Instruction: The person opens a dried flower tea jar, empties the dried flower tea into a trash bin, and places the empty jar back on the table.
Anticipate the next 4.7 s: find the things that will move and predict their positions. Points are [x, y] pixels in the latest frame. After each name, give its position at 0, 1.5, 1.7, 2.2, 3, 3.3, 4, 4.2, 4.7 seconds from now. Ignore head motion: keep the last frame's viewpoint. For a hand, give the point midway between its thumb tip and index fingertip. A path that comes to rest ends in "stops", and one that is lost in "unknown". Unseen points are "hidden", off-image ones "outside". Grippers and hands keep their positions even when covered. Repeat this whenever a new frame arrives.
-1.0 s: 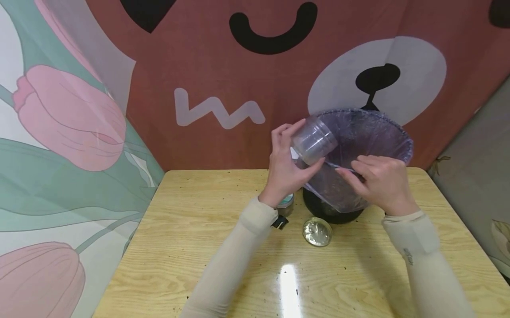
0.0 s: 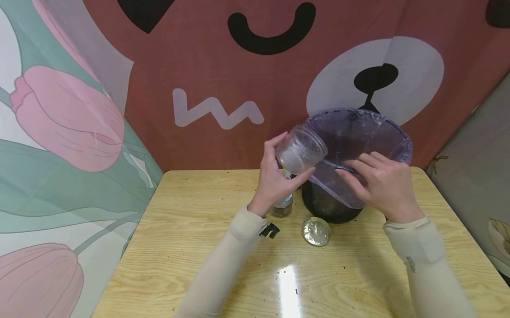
empty clear plastic jar: [301, 150] [294, 195] [293, 203] [291, 219] [289, 228] [293, 229] [296, 231] stops
left hand: [303, 152] [294, 196] [292, 204] [289, 219] [288, 231] [291, 232] [277, 216] [268, 201] [279, 200]
right hand: [345, 168] [306, 195] [304, 203] [297, 218] [296, 228] [298, 227] [295, 211] [288, 198] [277, 193]

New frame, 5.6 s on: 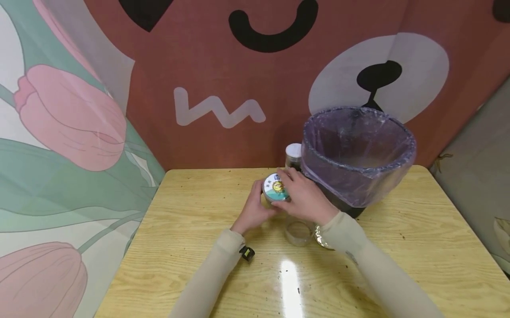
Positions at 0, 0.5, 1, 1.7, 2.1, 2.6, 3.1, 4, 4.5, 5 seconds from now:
clear dried flower tea jar: [275, 198] [277, 203] [284, 209] [285, 214] [287, 217] [287, 219] [289, 216] [292, 220] stops
white lid with teal and yellow label: [277, 187] [277, 193] [285, 200] [286, 207] [289, 210] [290, 211] [293, 208] [297, 212] stops
left hand: [279, 194] [284, 198] [292, 205] [294, 210] [296, 214] [297, 215] [299, 213] [303, 215] [308, 226] [305, 217]
right hand: [277, 187] [275, 192] [274, 202] [275, 205] [277, 210] [277, 216] [281, 208] [284, 216] stops

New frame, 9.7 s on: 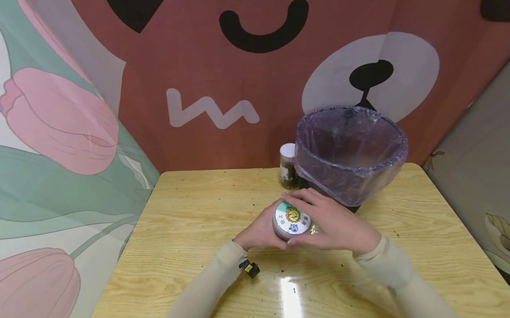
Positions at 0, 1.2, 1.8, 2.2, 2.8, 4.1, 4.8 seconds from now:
clear dried flower tea jar: [288, 224] [282, 220] [259, 208] [245, 207] [240, 205] [239, 205] [241, 193]
white lid with teal and yellow label: [292, 217] [302, 208] [296, 204] [289, 207] [267, 233] [266, 244] [267, 244]
left hand: [300, 223] [293, 223] [268, 212] [254, 209] [250, 207] [248, 207] [247, 193]
right hand: [287, 220] [293, 208] [294, 206] [288, 208] [265, 235] [268, 244] [278, 203]

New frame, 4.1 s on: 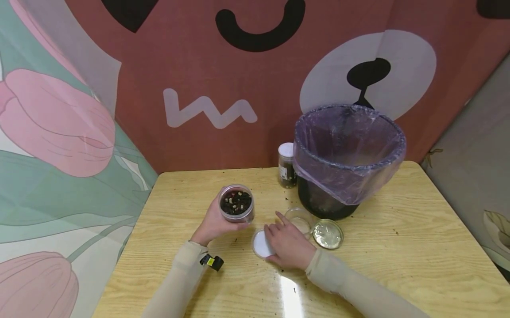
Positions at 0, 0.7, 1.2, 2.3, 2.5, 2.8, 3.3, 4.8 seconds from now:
clear dried flower tea jar: [237, 205] [240, 194] [253, 171] [291, 135] [294, 133] [301, 131] [305, 130] [311, 130]
left hand: [247, 207] [246, 193] [261, 171] [295, 133] [298, 133] [303, 130] stops
right hand: [267, 244] [276, 203] [342, 157] [348, 172] stops

